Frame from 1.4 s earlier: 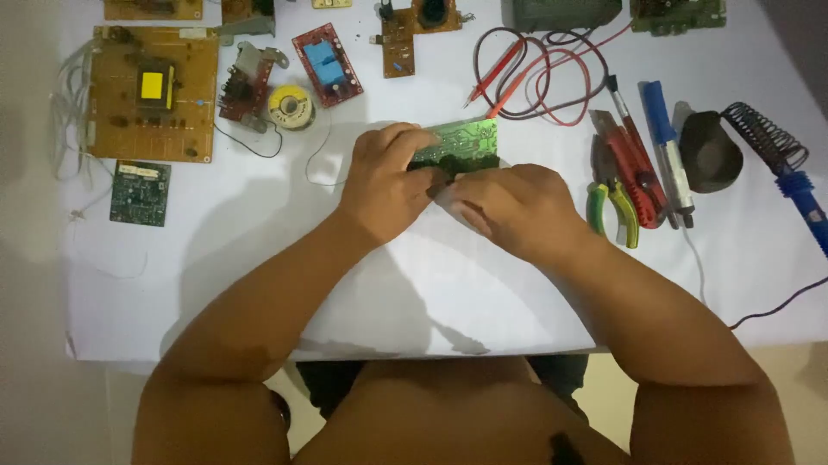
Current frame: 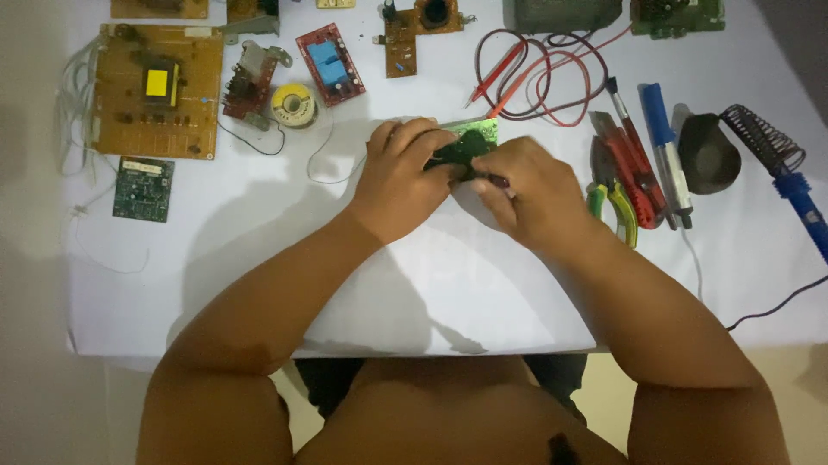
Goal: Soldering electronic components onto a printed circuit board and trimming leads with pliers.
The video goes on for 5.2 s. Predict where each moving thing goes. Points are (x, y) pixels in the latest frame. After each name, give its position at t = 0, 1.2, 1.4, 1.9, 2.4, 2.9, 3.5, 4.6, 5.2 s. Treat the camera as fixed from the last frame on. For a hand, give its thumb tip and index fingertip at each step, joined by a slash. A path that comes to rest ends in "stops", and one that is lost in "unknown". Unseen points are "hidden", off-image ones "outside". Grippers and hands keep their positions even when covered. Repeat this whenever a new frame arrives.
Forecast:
long green circuit board: (450, 149) (448, 154) (447, 155) (447, 155) (445, 155) (439, 152) (445, 177) (443, 174) (441, 165)
green and yellow pliers: (611, 191) (611, 191) (611, 191) (611, 191) (611, 191) (604, 198) (609, 137) (542, 124) (507, 165)
slim dark metal tool: (494, 181) hidden hidden hidden hidden hidden hidden (638, 161) (638, 161)
left hand: (451, 166)/(449, 170) (427, 189)/(429, 137) (430, 190)/(428, 136) (429, 191)/(428, 139) (427, 192)/(427, 139) (419, 189)/(406, 125) (419, 199)/(408, 172) (392, 196)/(409, 157) (392, 190)/(403, 155)
right hand: (475, 182)/(478, 164) (680, 132)/(668, 121) (661, 130)/(667, 121) (622, 158)/(642, 166) (599, 177)/(637, 178) (598, 169)/(625, 162) (632, 80)/(582, 103) (566, 162)/(544, 103) (536, 175)/(518, 166)

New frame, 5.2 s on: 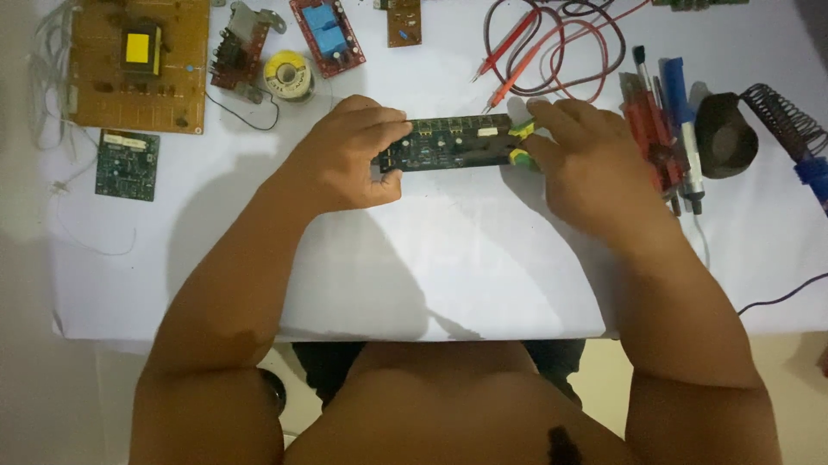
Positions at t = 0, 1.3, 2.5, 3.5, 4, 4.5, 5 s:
long green circuit board: (446, 143) (458, 138) (455, 121) (458, 119) (460, 155) (462, 194) (461, 192)
green and yellow pliers: (515, 145) (544, 128) (509, 145) (493, 156) (505, 160) (484, 165) (487, 168)
left hand: (394, 169)/(407, 132) (402, 169)/(414, 129) (444, 181)/(412, 132) (440, 167)/(414, 128) (424, 180)/(435, 137) (416, 195)/(442, 129) (406, 193)/(438, 134)
right hand: (546, 155)/(527, 146) (570, 150)/(556, 130) (537, 159)/(534, 161) (520, 165)/(505, 162) (542, 166)/(527, 161) (510, 174)/(492, 158) (516, 169)/(506, 162)

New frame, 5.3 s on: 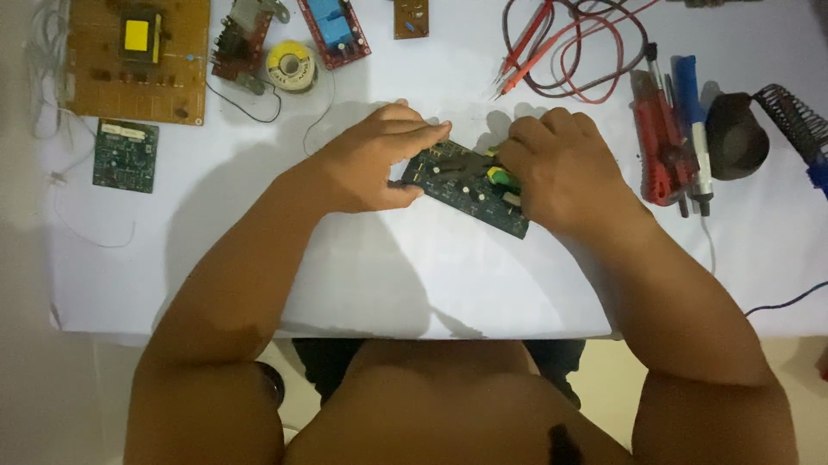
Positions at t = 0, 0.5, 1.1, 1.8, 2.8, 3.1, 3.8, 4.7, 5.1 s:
long green circuit board: (467, 187) (476, 187) (464, 146) stops
green and yellow pliers: (493, 165) (566, 126) (622, 149) (620, 81) stops
blue soldering iron: (818, 174) (818, 174) (818, 174) (818, 174) (818, 175) (731, 151) (562, 105) (547, 129) (566, 129)
thin piece of solder wire: (312, 125) (312, 125) (312, 125) (312, 125) (312, 125) (371, 133) (345, 81) (366, 144) (369, 139)
left hand: (412, 189)/(444, 130) (424, 189)/(452, 127) (415, 175)/(422, 124) (423, 160)/(437, 102) (427, 187)/(405, 126) (330, 73)/(346, 67) (360, 132)/(355, 142) (351, 139)/(340, 159) (361, 100)/(356, 100)
right hand: (524, 172)/(511, 163) (614, 155)/(594, 150) (596, 152)/(617, 199) (522, 162)/(523, 140) outside/(802, 186) (817, 253)/(819, 259) (605, 100)/(571, 97) (586, 116)/(545, 113) (611, 116)/(573, 113)

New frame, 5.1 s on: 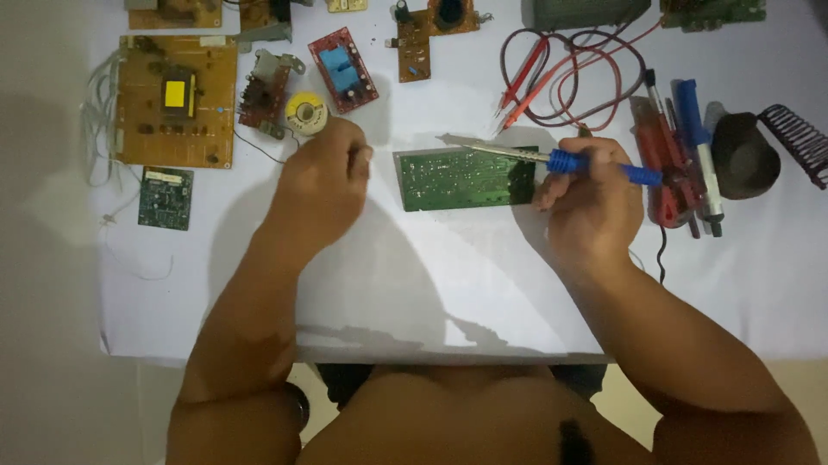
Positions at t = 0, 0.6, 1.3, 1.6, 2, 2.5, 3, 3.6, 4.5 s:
long green circuit board: (470, 180) (469, 178) (482, 170) (487, 166) stops
blue soldering iron: (560, 161) (540, 174) (531, 173) (526, 176) (526, 172) (531, 164) (486, 205) (486, 204) (532, 172)
thin piece of solder wire: (378, 173) (382, 163) (364, 142) (363, 137) (405, 174) (399, 162) (435, 222) (442, 231) (406, 175)
left hand: (363, 146)/(359, 147) (403, 185)/(395, 189) (413, 188)/(397, 196) (403, 182)/(390, 193) (401, 171)/(400, 169) (382, 168)/(384, 164) (451, 218)/(445, 221) (456, 221)/(451, 230) (397, 173)/(393, 176)
right hand: (600, 152)/(565, 148) (574, 165)/(544, 166) (562, 173)/(534, 165) (552, 176)/(526, 167) (551, 171)/(524, 168) (564, 166)/(536, 154) (469, 237)/(468, 226) (468, 234)/(465, 229) (600, 179)/(536, 168)

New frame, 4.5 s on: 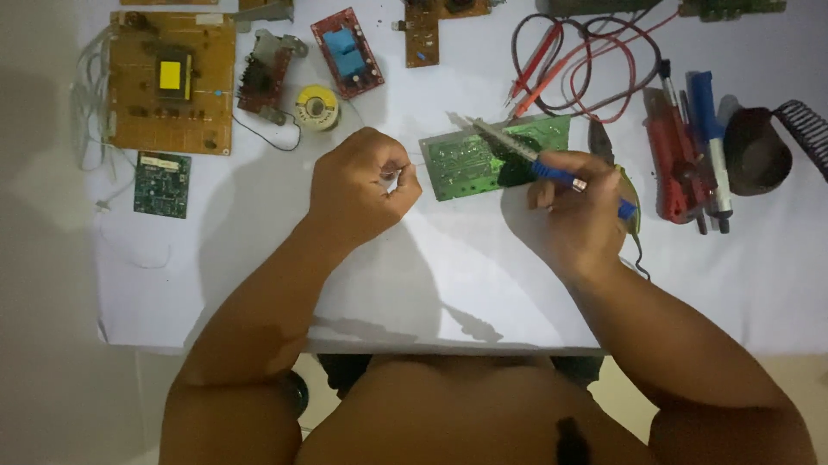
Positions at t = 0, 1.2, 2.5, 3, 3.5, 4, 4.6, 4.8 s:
long green circuit board: (497, 158) (497, 158) (497, 158) (497, 158) (497, 158) (499, 158) (479, 163) (478, 163)
blue soldering iron: (546, 167) (530, 179) (543, 178) (540, 178) (541, 179) (610, 130) (541, 175) (536, 182)
thin piece of solder wire: (414, 165) (415, 158) (419, 160) (420, 160) (423, 162) (429, 151) (412, 157) (418, 165)
left hand: (405, 164)/(402, 167) (402, 160)/(399, 160) (410, 162)/(405, 165) (414, 161)/(407, 162) (417, 165)/(410, 166) (415, 162)/(418, 158) (409, 160)/(404, 162) (414, 166)/(408, 165)
right hand: (615, 175)/(549, 162) (551, 182)/(535, 174) (568, 182)/(552, 176) (561, 181)/(547, 179) (563, 181)/(547, 178) (652, 144)/(637, 141) (567, 180)/(551, 173) (563, 180)/(542, 174)

